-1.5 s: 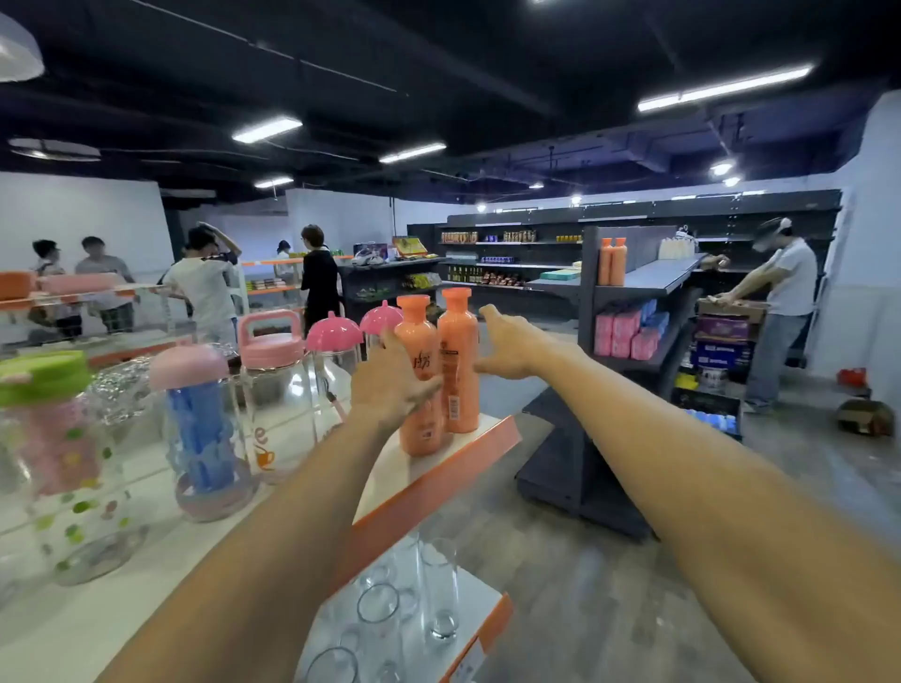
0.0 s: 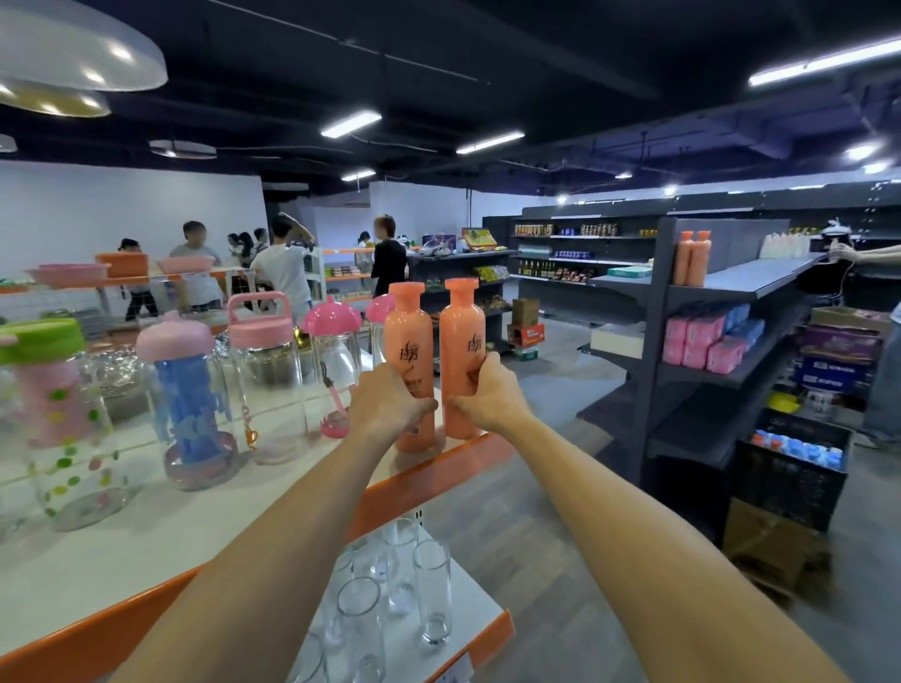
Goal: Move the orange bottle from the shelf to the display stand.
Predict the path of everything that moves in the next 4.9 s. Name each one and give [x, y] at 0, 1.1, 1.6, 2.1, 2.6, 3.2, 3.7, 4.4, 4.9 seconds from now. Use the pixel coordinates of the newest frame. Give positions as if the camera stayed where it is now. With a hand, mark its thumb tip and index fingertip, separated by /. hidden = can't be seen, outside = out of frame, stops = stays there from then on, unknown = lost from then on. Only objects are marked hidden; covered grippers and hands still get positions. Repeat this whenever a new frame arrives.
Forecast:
orange shampoo bottle: [410, 366] [747, 545] outside outside [869, 624] [886, 535] [885, 493] outside outside
orange shampoo bottle: [462, 358] [823, 575] outside outside outside outside outside outside outside
left hand: [437, 397]/[409, 392] [779, 587]/[735, 565] outside outside outside/[870, 639] outside/[885, 549] outside/[885, 502] outside outside
right hand: [447, 397]/[475, 371] [802, 605]/[844, 595] outside outside outside outside outside outside outside

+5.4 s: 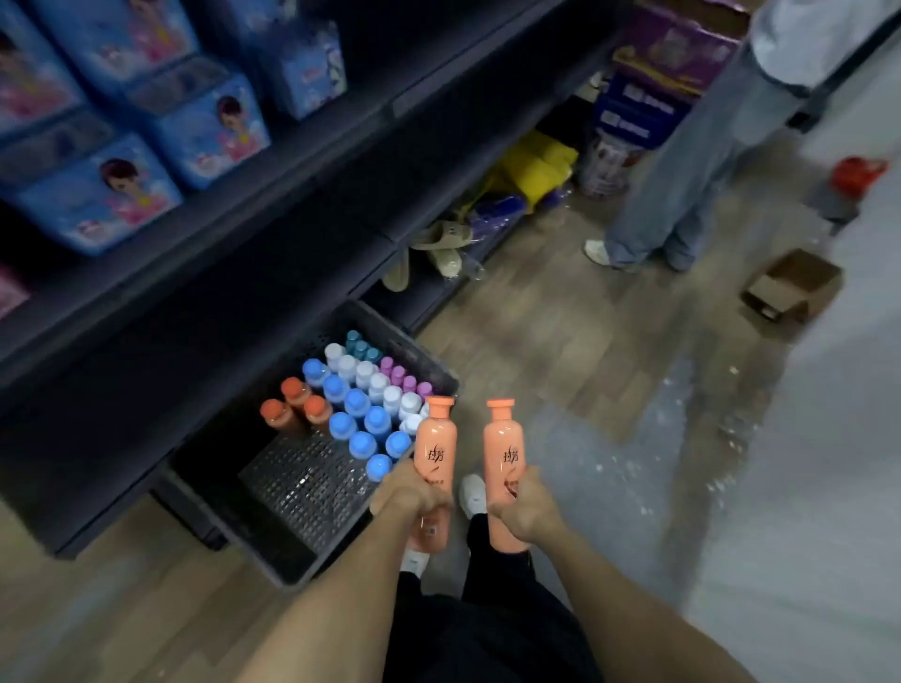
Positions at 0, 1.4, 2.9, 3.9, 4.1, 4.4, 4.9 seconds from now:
orange shampoo bottle: [434, 472] outside hidden hidden hidden hidden hidden
orange shampoo bottle: [505, 475] outside hidden hidden hidden hidden hidden
left hand: [461, 505]/[433, 487] outside unknown
right hand: [490, 505]/[515, 482] outside unknown

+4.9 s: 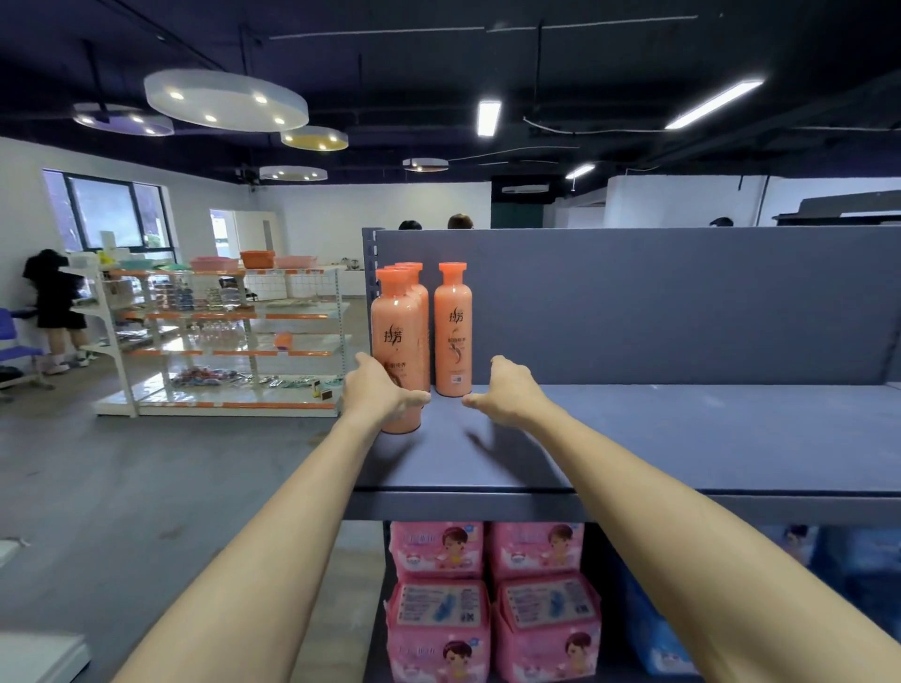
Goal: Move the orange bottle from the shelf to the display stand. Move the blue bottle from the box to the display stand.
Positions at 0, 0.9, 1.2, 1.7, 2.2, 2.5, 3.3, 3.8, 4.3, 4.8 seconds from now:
orange shampoo bottle: outside outside outside outside outside outside outside outside outside [734, 646]
orange shampoo bottle: outside outside outside outside outside outside outside outside outside [827, 633]
left hand: [439, 398]/[382, 370] [693, 434]/[686, 414] outside outside outside outside outside outside outside [752, 615]/[719, 526]
right hand: [467, 397]/[491, 377] [769, 434]/[783, 391] outside outside outside outside outside outside outside [804, 576]/[814, 565]

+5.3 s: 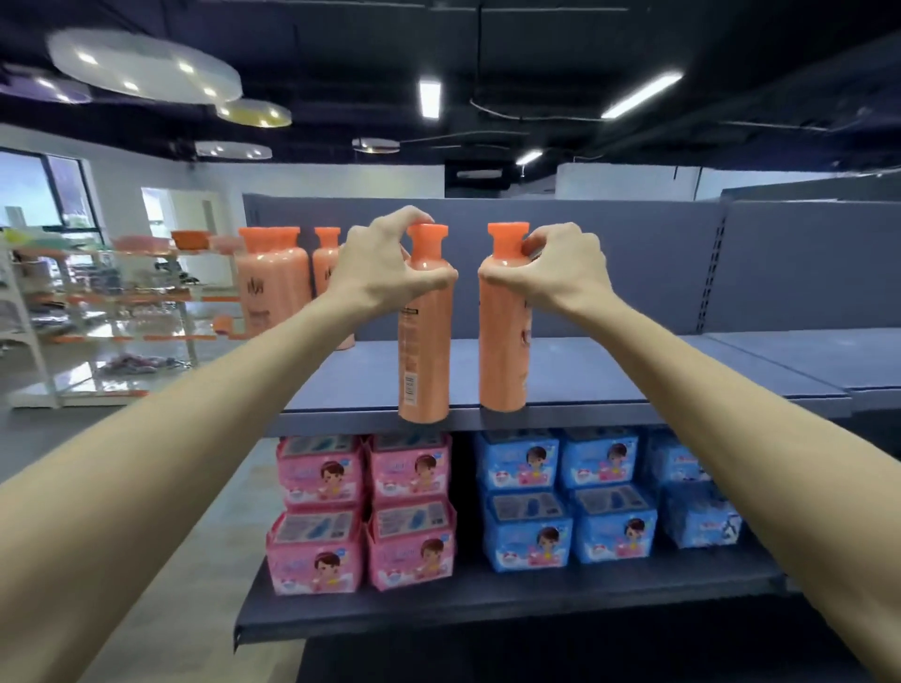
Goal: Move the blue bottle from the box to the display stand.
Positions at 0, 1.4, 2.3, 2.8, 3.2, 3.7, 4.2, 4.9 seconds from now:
orange shampoo bottle: [425, 324] [393, 310] [338, 307] [329, 292] [322, 290] [321, 290] [309, 289] hidden
orange shampoo bottle: [504, 317] [474, 315] [424, 311] [410, 311] [406, 309] [398, 308] [354, 305] [320, 301]
left hand: [454, 269]/[437, 230] [407, 321]/[387, 298] [355, 342]/[325, 333] [338, 328]/[319, 319] [330, 333]/[307, 315] [328, 333]/[300, 313] [306, 330]/[297, 319] [267, 344]/[262, 328]
right hand: [495, 268]/[521, 278] [461, 356]/[484, 328] [406, 361]/[438, 345] [394, 357]/[422, 342] [387, 356]/[415, 340] [378, 353]/[405, 340] [332, 352]/[361, 336] [299, 347]/[326, 332]

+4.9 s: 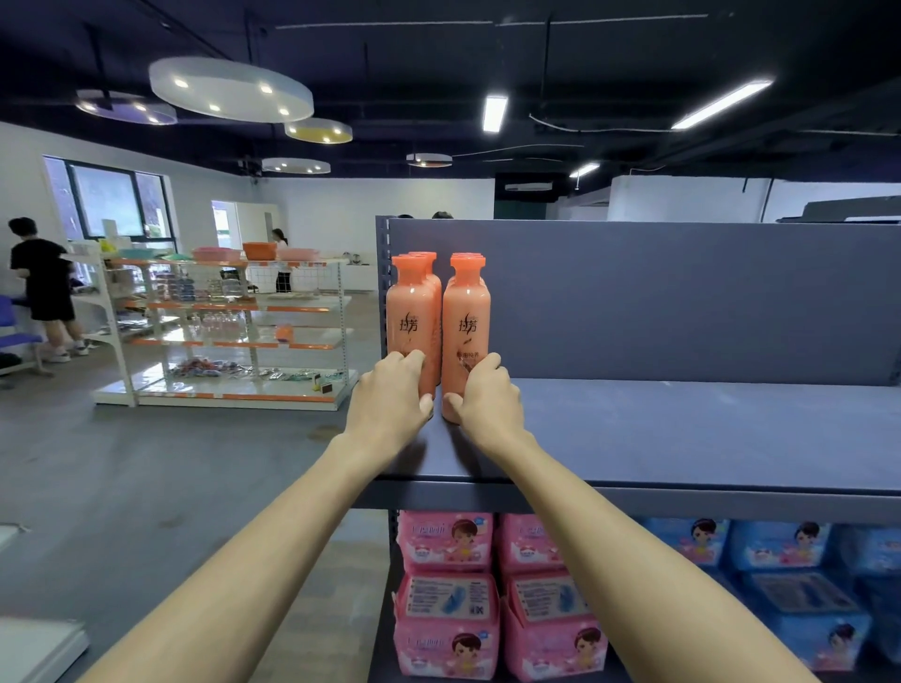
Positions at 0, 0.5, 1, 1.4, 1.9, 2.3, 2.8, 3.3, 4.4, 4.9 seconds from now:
orange shampoo bottle: hidden hidden hidden outside outside outside outside outside [639, 521] [539, 374]
blue shampoo bottle: hidden hidden hidden outside outside outside outside outside [719, 514] [597, 373]
left hand: [425, 391]/[417, 371] [421, 401]/[414, 378] [534, 435]/[517, 413] [637, 680]/[622, 641] outside outside outside outside [674, 489]/[625, 431] [584, 318]/[537, 298]
right hand: [452, 393]/[481, 375] [452, 400]/[490, 377] [585, 446]/[602, 412] [696, 662]/[703, 619] outside outside outside outside [715, 421]/[722, 403] [597, 278]/[603, 266]

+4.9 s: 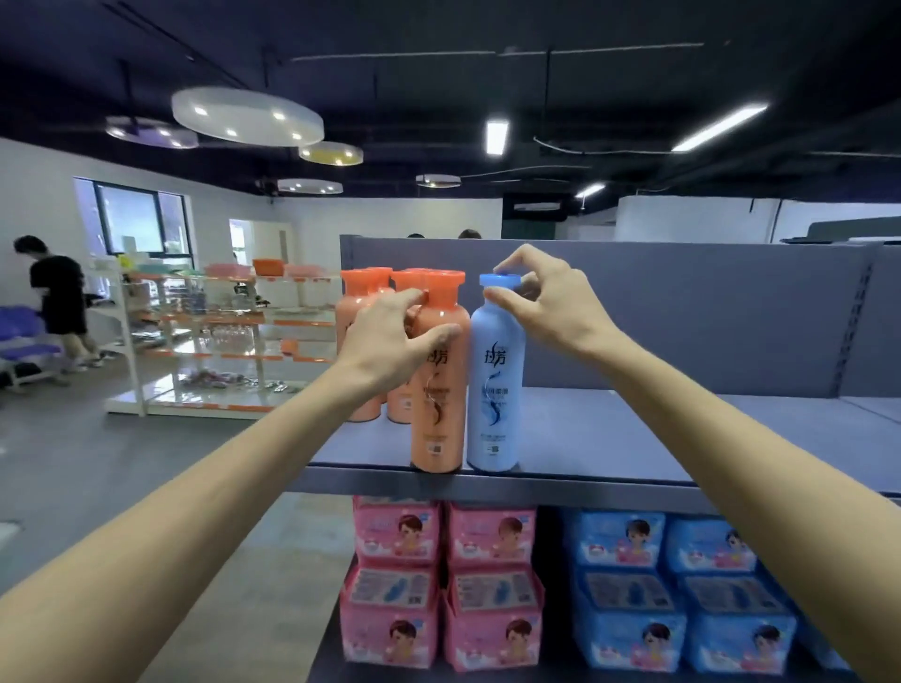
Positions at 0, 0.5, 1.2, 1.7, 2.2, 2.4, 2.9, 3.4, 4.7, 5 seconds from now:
orange shampoo bottle: [439, 372] [436, 369] [345, 361] [345, 358] [343, 358] [343, 358] [343, 358] [343, 358] hidden hidden
blue shampoo bottle: [496, 373] [488, 368] [471, 363] [462, 362] [459, 348] [458, 341] [455, 331] [454, 330] hidden hidden
left hand: [466, 323]/[445, 308] [465, 366]/[422, 343] [372, 399]/[328, 376] [365, 396]/[326, 377] [415, 420]/[406, 391] [424, 407]/[416, 382] [434, 394]/[427, 375] [437, 401]/[431, 378] outside outside
right hand: [489, 290]/[500, 280] [479, 349]/[511, 270] [457, 416]/[481, 392] [449, 410]/[473, 382] [449, 393]/[472, 377] [450, 383]/[473, 370] [449, 367]/[467, 359] [451, 372]/[474, 361] outside outside

